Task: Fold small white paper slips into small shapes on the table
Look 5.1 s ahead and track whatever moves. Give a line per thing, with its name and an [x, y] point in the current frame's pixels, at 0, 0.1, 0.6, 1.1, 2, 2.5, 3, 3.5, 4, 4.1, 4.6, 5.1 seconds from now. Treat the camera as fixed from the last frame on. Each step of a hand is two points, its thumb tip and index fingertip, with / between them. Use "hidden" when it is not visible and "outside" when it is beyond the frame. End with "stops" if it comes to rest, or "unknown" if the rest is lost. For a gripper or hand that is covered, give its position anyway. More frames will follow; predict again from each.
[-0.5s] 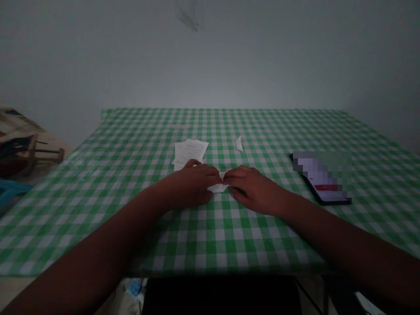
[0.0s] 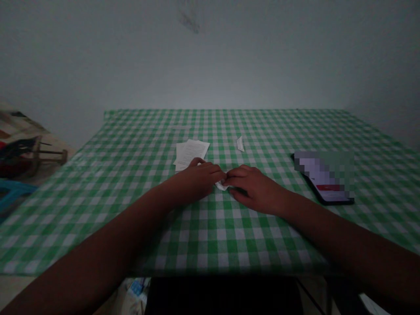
white paper slip: [222, 183] [221, 182] [222, 182] [222, 180] [223, 176] stops
left hand: [210, 183]/[223, 182] [210, 180]/[223, 181] [214, 184]/[218, 187] [219, 181]/[220, 178] [222, 182]/[221, 175] [221, 181]/[220, 174] [220, 180]/[220, 172] [221, 188]/[222, 187] [216, 196]/[226, 186] [214, 196]/[226, 185] [211, 194]/[226, 183] [221, 181]/[224, 182]

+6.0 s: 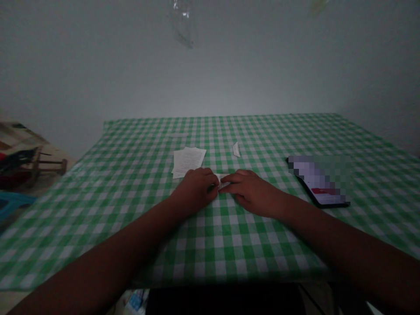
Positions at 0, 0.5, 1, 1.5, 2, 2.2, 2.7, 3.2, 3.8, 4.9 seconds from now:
white paper slip: [220, 181] [216, 183] [218, 181] [222, 180] [225, 184] [227, 188] [229, 194] [226, 201] stops
left hand: [216, 188]/[217, 188] [206, 179]/[209, 177] [209, 179]/[219, 170] [221, 203]/[227, 193] [215, 199]/[221, 200] [210, 196]/[221, 199] [211, 211]/[228, 197] [227, 222]/[232, 201] [218, 211]/[225, 201] [216, 213]/[226, 202]
right hand: [235, 193]/[218, 193] [235, 193]/[218, 194] [236, 189]/[219, 182] [242, 180]/[227, 166] [244, 181]/[227, 173] [243, 185]/[222, 172] [245, 192]/[223, 186] [244, 196]/[228, 195] [238, 202]/[228, 202] [230, 211]/[228, 206]

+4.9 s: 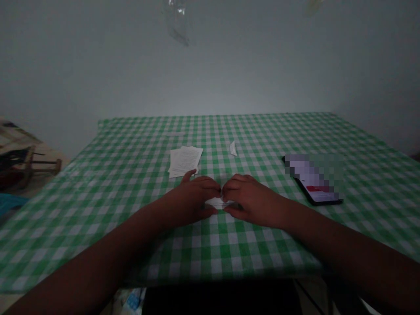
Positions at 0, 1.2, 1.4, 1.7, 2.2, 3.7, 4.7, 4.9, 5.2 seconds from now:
white paper slip: [220, 201] [221, 199] [219, 190] [215, 188] [216, 188] [218, 185] [224, 187] [224, 192] [225, 192]
left hand: [213, 212]/[223, 202] [219, 198]/[218, 196] [215, 191]/[213, 190] [214, 189]/[214, 187] [211, 189]/[217, 185] [210, 191]/[217, 186] [219, 198]/[226, 194] [219, 198]/[224, 197] [223, 197]/[224, 195]
right hand: [227, 210]/[224, 206] [225, 193]/[223, 193] [226, 192]/[222, 188] [225, 201]/[214, 193] [227, 199]/[217, 188] [235, 189]/[219, 186] [228, 191]/[227, 192] [229, 192]/[228, 193] [229, 188]/[231, 188]

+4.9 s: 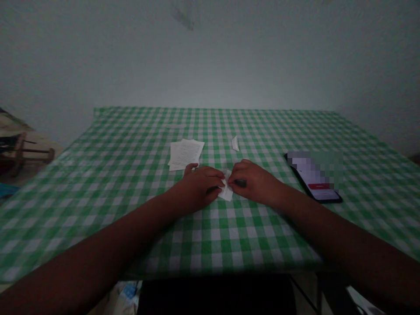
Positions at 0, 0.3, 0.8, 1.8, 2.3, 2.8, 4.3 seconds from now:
right hand: [230, 187]/[229, 188] [230, 183]/[231, 184] [236, 169]/[236, 172] [224, 192]/[230, 187] [222, 196]/[229, 192] [223, 195]/[231, 191] [233, 179]/[236, 178]

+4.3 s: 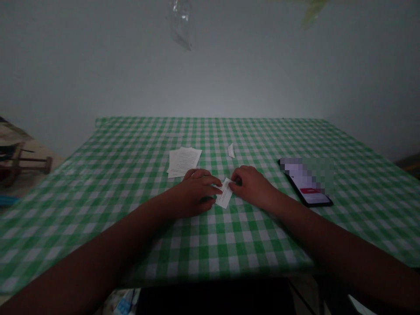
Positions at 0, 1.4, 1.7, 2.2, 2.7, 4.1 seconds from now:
white paper slip: [224, 192] [216, 199] [217, 194] [218, 188] stops
left hand: [212, 201]/[222, 197] [211, 189]/[220, 173] [219, 205]/[220, 196] [213, 192]/[211, 194] [215, 191]/[213, 193] [212, 191]/[206, 193]
right hand: [230, 185]/[233, 183] [223, 204]/[216, 203] [224, 201]/[219, 198] [226, 189]/[229, 194] [225, 188]/[230, 192] [220, 188]/[226, 190]

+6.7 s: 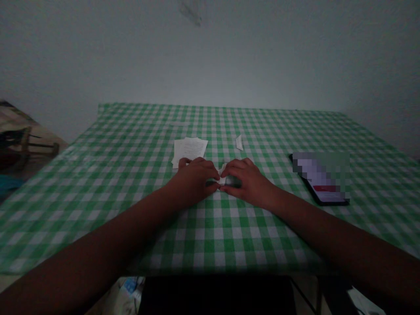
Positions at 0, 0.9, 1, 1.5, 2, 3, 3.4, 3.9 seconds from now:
right hand: [221, 189]/[221, 180] [242, 180]/[223, 179] [243, 178]/[225, 176] [242, 180]/[226, 175] [243, 182]/[226, 172] [240, 183]/[224, 171] [239, 183]/[225, 171] [236, 184]/[224, 171]

